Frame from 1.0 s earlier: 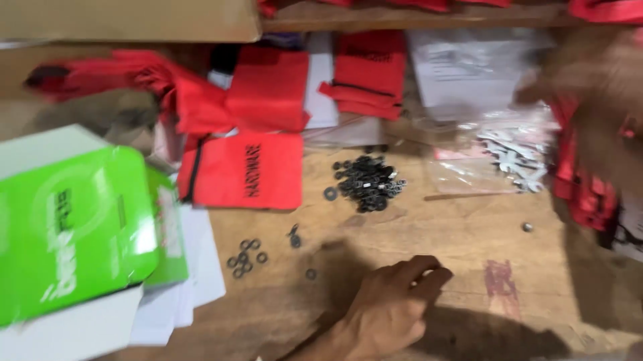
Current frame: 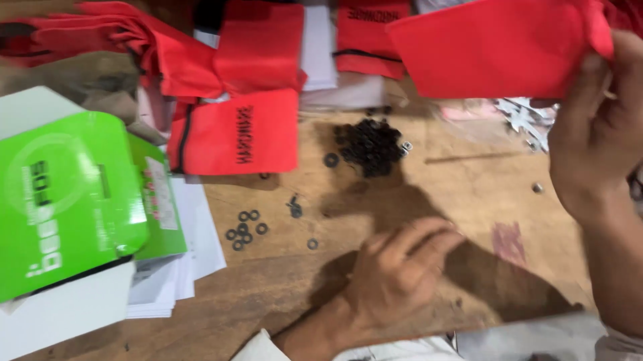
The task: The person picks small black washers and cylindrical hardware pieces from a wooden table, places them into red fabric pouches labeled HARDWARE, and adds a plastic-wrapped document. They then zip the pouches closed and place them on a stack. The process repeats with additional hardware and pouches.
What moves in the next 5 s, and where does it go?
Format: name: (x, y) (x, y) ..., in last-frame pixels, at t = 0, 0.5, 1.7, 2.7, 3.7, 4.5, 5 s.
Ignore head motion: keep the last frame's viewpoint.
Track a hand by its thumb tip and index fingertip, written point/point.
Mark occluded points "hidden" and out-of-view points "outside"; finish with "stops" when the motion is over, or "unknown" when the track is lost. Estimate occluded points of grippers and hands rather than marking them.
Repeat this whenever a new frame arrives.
red HARDWARE zip pouch: (497, 48) (485, 190) (474, 191) (485, 196) (492, 204) (502, 209) (498, 214)
small silver wrench: hidden hidden (532, 272) (555, 248) (526, 277) (520, 266) hidden
left hand: (438, 253)/(456, 235) (503, 247)/(500, 227) (489, 224)/(477, 221) (506, 241)/(493, 234) (497, 253)/(537, 237) (503, 256)/(531, 239) (501, 263)/(530, 243)
right hand: (588, 69)/(578, 53) (556, 210)/(552, 186) (521, 262)/(520, 257) (534, 240)/(550, 234) (533, 293)/(533, 273) (512, 308)/(510, 284) (520, 258)/(556, 233)

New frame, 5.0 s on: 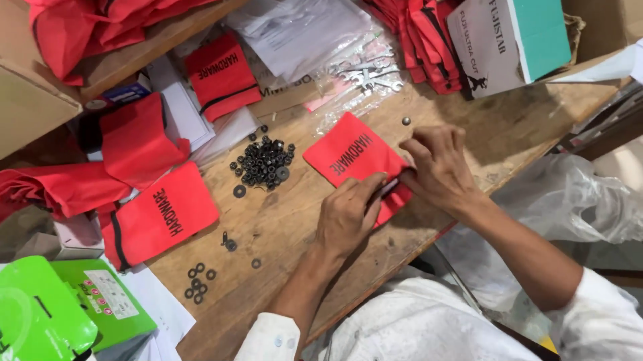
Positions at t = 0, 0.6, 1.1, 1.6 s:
red HARDWARE zip pouch: (359, 165) (354, 170) (343, 182) (343, 182)
left hand: (378, 200)/(380, 173) (370, 200)/(367, 182) (269, 196)/(257, 183) (255, 196)/(246, 183)
right hand: (397, 188)/(395, 155) (411, 169)/(410, 152) (294, 163)/(279, 151) (288, 171)/(275, 163)

